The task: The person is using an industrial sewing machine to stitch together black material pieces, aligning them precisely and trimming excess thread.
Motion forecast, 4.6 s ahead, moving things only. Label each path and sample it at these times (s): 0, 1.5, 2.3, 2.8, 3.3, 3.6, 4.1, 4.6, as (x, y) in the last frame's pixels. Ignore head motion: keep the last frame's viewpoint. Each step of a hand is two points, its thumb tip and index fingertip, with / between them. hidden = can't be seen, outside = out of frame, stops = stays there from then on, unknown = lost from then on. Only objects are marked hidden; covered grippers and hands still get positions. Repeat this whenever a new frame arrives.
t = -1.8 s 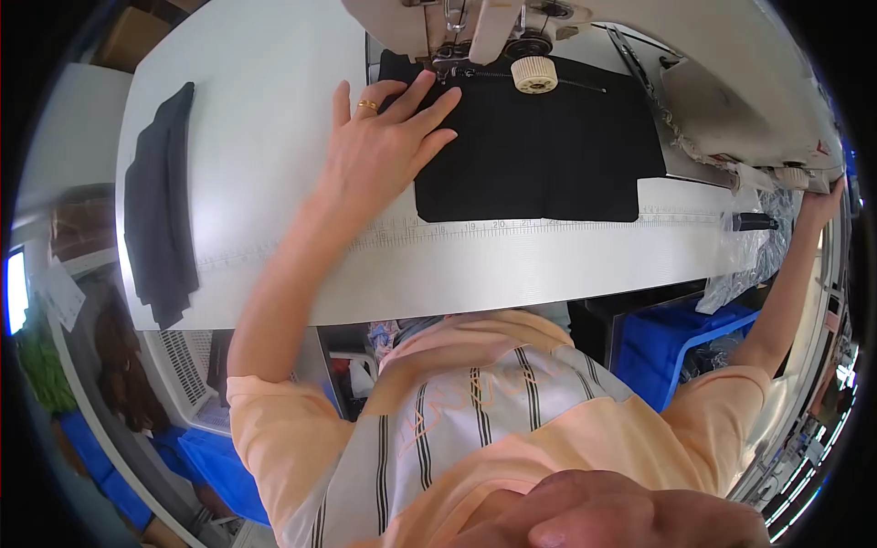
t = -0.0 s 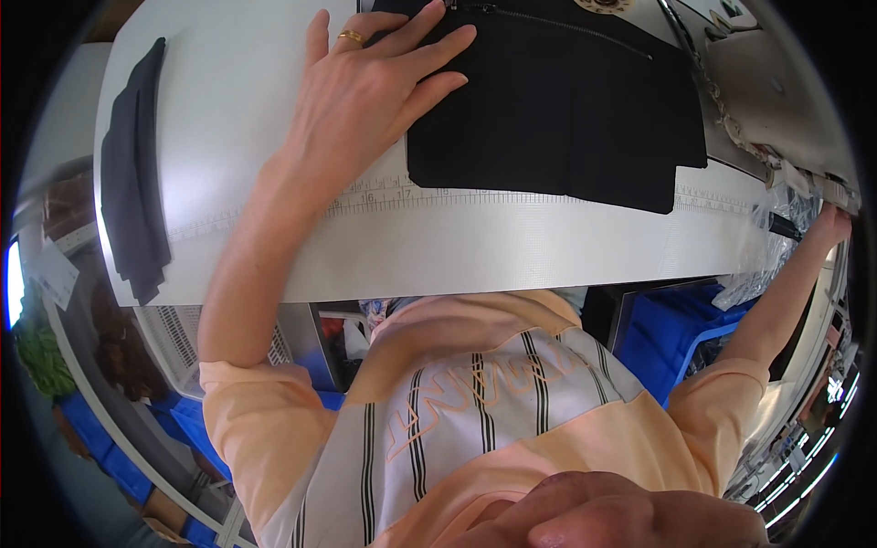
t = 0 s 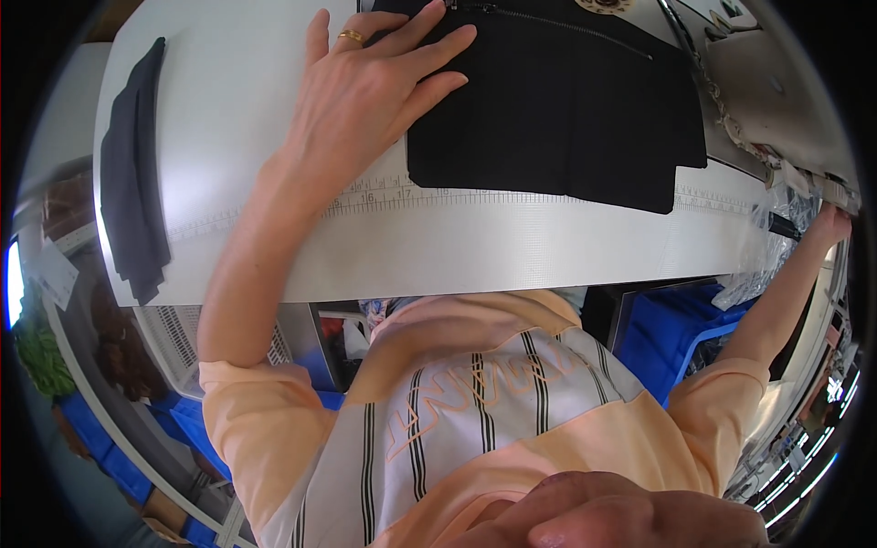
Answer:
black fabric panel with sewn zipper: (551, 107) (553, 111) (517, 244) (513, 245) (514, 243) (512, 238) (513, 283) (441, 251)
metal thread snips: (678, 30) (678, 30) (678, 30) (587, 142) (534, 149) (609, 120) (594, 156) (537, 130)
left hand: (453, 81)/(468, 35) (442, 74)/(443, 40) (495, 308)/(529, 292) (496, 303)/(524, 296) (500, 297)/(521, 292) (499, 296)/(519, 290) (448, 309)/(447, 317) (345, 310)/(327, 320)

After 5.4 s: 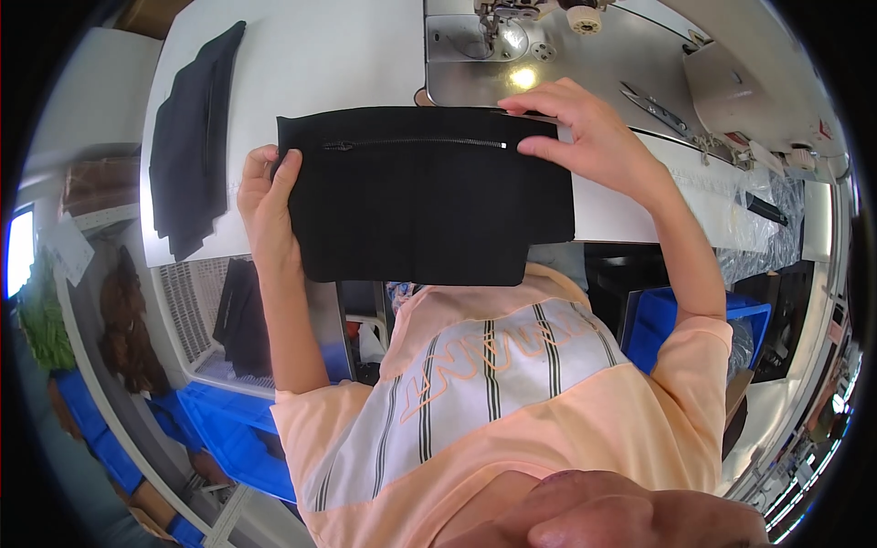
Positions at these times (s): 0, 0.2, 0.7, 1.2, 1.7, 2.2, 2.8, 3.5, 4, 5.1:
black fabric panel with sewn zipper: (422, 195) (430, 180) (392, 249) (293, 433) hidden hidden hidden hidden hidden hidden
metal thread snips: (654, 108) (654, 108) (654, 108) (647, 97) (656, 72) (663, 49) stops
black fabric panel with slot: (195, 144) (195, 144) (195, 144) (195, 144) (196, 149) (202, 130) (289, 119) (290, 137) stops
black rectangular fabric piece: hidden hidden hidden hidden hidden hidden hidden (832, 200) (517, 142) (514, 171)
left hand: (295, 153)/(281, 154) (315, 162)/(278, 130) (307, 339)/(301, 326) (236, 437)/(224, 441) (226, 127)/(215, 128) (205, 152)/(202, 152) (369, 107)/(364, 93) (417, 125)/(426, 100) (462, 195)/(462, 152) (442, 245)/(442, 202)
right hand: (528, 135)/(513, 106) (512, 147)/(513, 124) (392, 212)/(370, 201) (622, 85)/(617, 62) (658, 47)/(650, 30) (631, 123)/(636, 105) (801, 212)/(802, 210) (848, 248)/(843, 238) (525, 88)/(525, 79) (611, 231)/(618, 190)

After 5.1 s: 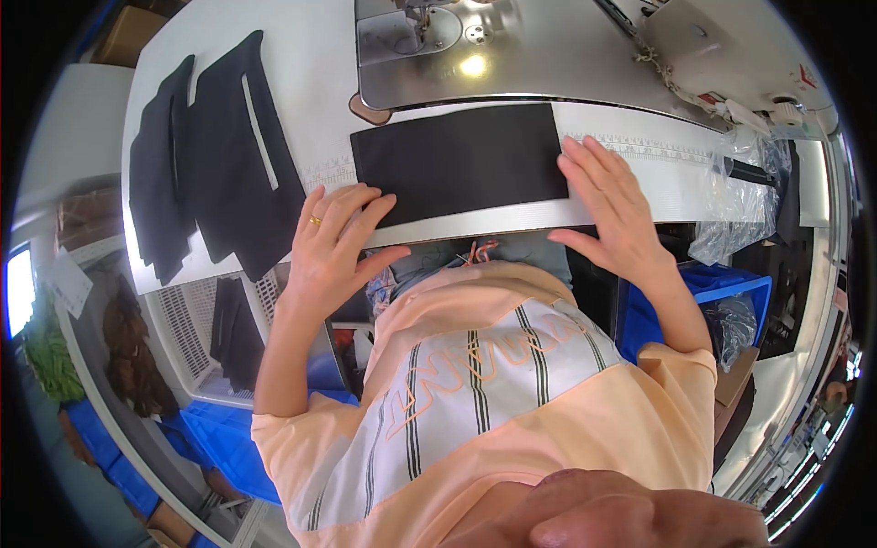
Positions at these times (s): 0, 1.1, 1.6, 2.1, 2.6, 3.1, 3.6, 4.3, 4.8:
black rectangular fabric piece: (459, 162) (458, 167) (460, 170) (453, 187) (443, 176) (468, 175) (466, 175) (467, 176) (478, 175)
black zipper: hidden hidden hidden hidden (798, 172) (466, 192) (475, 202) (470, 179) (444, 180)
left hand: (395, 247)/(386, 204) (378, 184)/(385, 170) (401, 249)/(387, 203) (413, 177)/(393, 131) (409, 155)/(404, 107) (432, 164)/(430, 123) (436, 161)/(429, 125) (437, 162)/(452, 145) (418, 170)/(428, 149)
right hand: (577, 213)/(577, 167) (554, 166)/(559, 162) (508, 255)/(505, 181) (659, 226)/(667, 211) (808, 190)/(810, 172) (476, 169)/(463, 151) (475, 160)/(464, 151) (468, 143)/(463, 118) (468, 135)/(456, 93)

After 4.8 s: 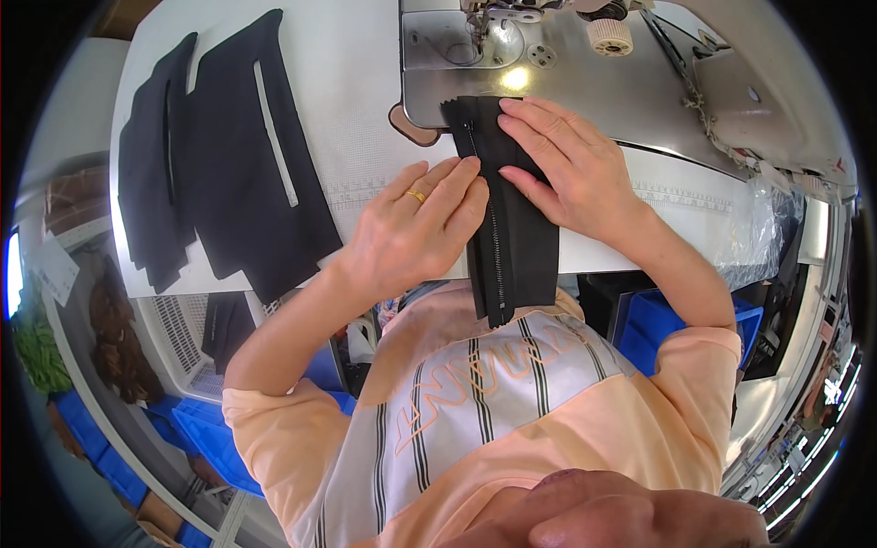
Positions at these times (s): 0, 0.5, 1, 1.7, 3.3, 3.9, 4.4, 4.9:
black rectangular fabric piece: (521, 212) (524, 209) (525, 207) (527, 198) (534, 207) stops
black zipper: (488, 216) (485, 211) (488, 207) (494, 200) (503, 202) stops
left hand: (459, 201)/(475, 182) (465, 187)/(476, 173) (465, 178)/(475, 154) (463, 143)/(464, 114) (480, 179)/(485, 118) (475, 182)/(476, 128) (473, 168)/(474, 128) (448, 50)/(440, 26)
right hand: (512, 165)/(510, 120) (516, 165)/(507, 116) (505, 155)/(495, 108) (514, 163)/(502, 129) (512, 163)/(510, 131) (511, 165)/(501, 128) (511, 165)/(505, 128) (520, 169)/(518, 134)

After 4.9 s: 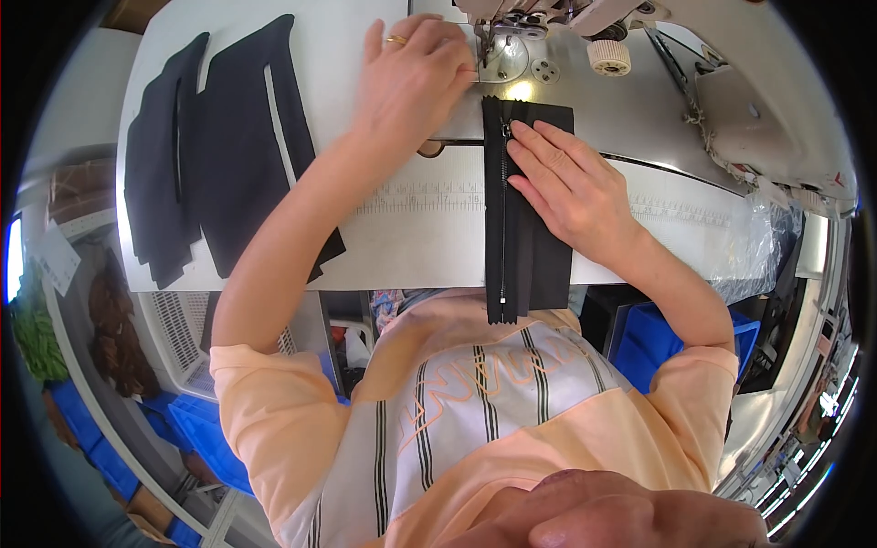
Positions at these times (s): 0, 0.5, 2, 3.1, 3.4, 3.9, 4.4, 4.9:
black fabric panel with slot: (249, 151) (249, 151) (426, 205) (434, 177) stops
black rectangular fabric piece: (533, 212) (541, 220) (608, 226) (550, 224) stops
black zipper: (503, 211) (510, 218) (582, 216) (500, 178) stops
left hand: (453, 61)/(446, 38) (457, 57)/(458, 27) (436, 295)/(464, 266) (459, 299)/(471, 262) (464, 303)/(472, 268) (456, 304)/(475, 277) (453, 304)/(474, 277) (474, 335)/(475, 267)
right hand: (520, 181)/(519, 147) (526, 187)/(523, 154) (608, 185)/(611, 160) (535, 157)/(520, 124) (540, 153)/(524, 122) (538, 147)/(525, 118) stops

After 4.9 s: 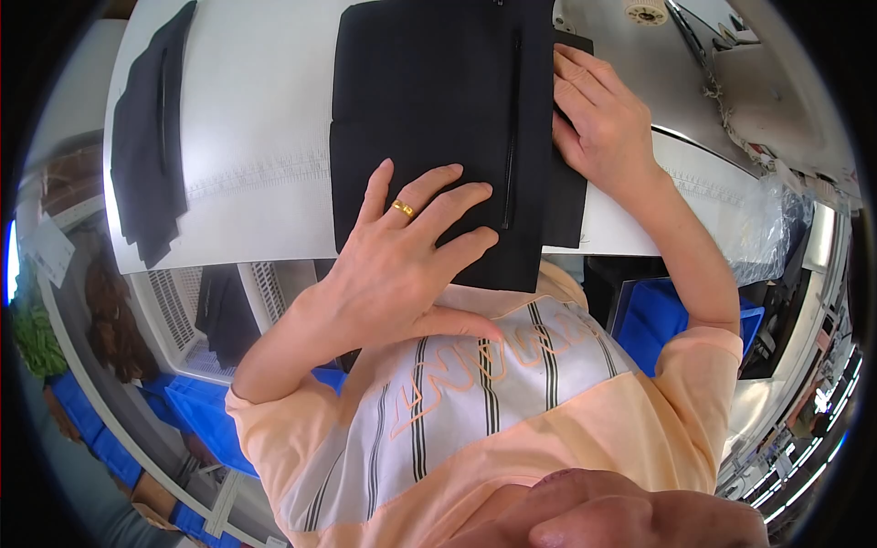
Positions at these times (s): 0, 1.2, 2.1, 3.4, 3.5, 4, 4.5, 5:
black rectangular fabric piece: (567, 189) (564, 163) (565, 174) (566, 178) (565, 176) (567, 149) (569, 163) (568, 169)
left hand: (481, 303)/(483, 228) (497, 96)/(504, 63) (496, 78)/(503, 50) (501, 103)/(507, 59) stops
right hand: (551, 102)/(537, 69) (539, 109)/(544, 63) (547, 125)/(541, 75) (532, 104)/(541, 41) (531, 101)/(538, 41) (569, 82)/(568, 63) (549, 98)/(541, 66) (549, 103)/(539, 66)

